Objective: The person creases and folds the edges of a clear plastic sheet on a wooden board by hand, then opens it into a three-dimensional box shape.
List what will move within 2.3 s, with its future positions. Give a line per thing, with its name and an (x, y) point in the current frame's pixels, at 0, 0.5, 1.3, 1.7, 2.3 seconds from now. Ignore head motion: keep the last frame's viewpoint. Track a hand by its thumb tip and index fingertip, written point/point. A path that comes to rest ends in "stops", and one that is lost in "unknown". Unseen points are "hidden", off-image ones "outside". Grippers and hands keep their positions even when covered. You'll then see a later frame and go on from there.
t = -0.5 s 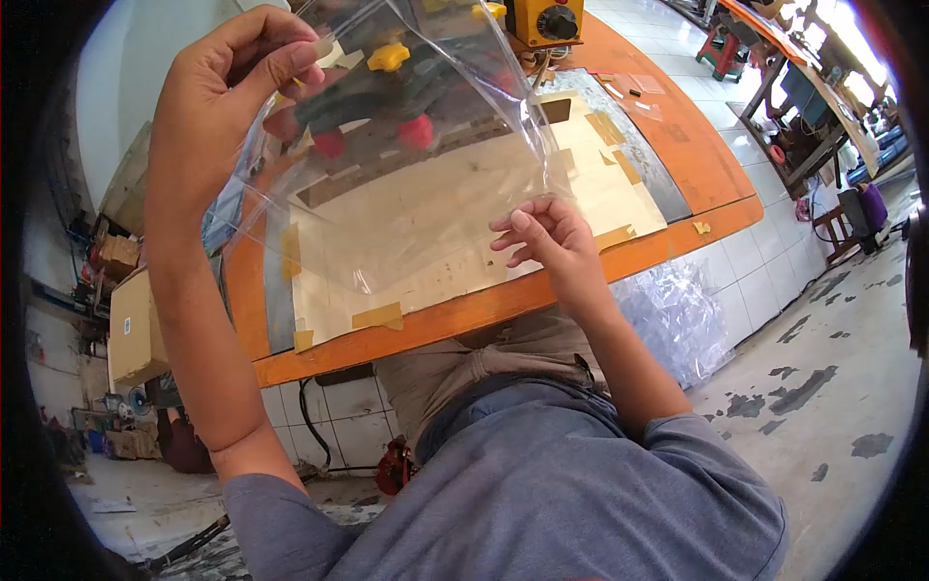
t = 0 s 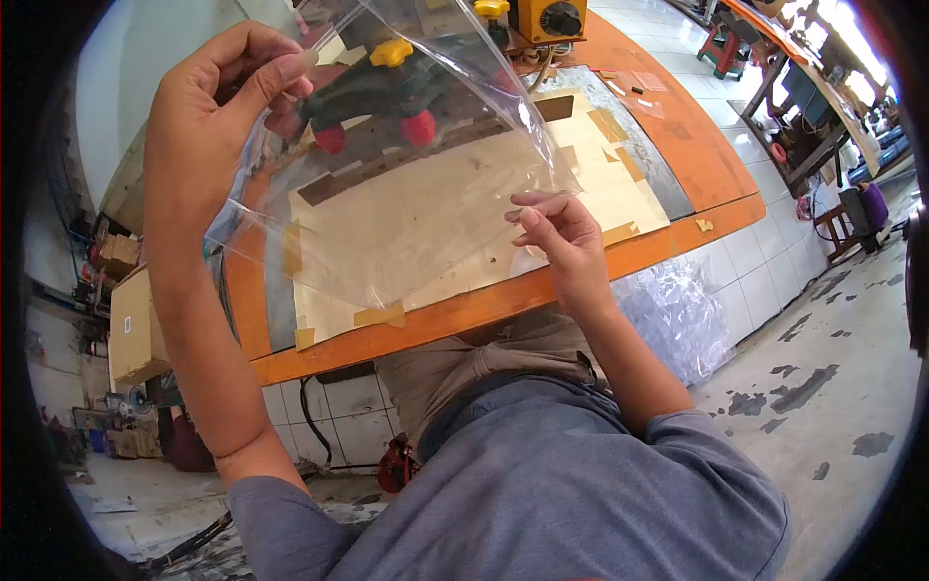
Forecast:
left hand: (299, 59)/(301, 63) (323, 68)/(316, 73) (338, 82)/(339, 81) (348, 81)/(347, 83) (359, 90)/(358, 93)
right hand: (531, 213)/(528, 215) (549, 207)/(525, 191) (545, 212)/(532, 192) (546, 214)/(529, 180) (556, 213)/(528, 187)

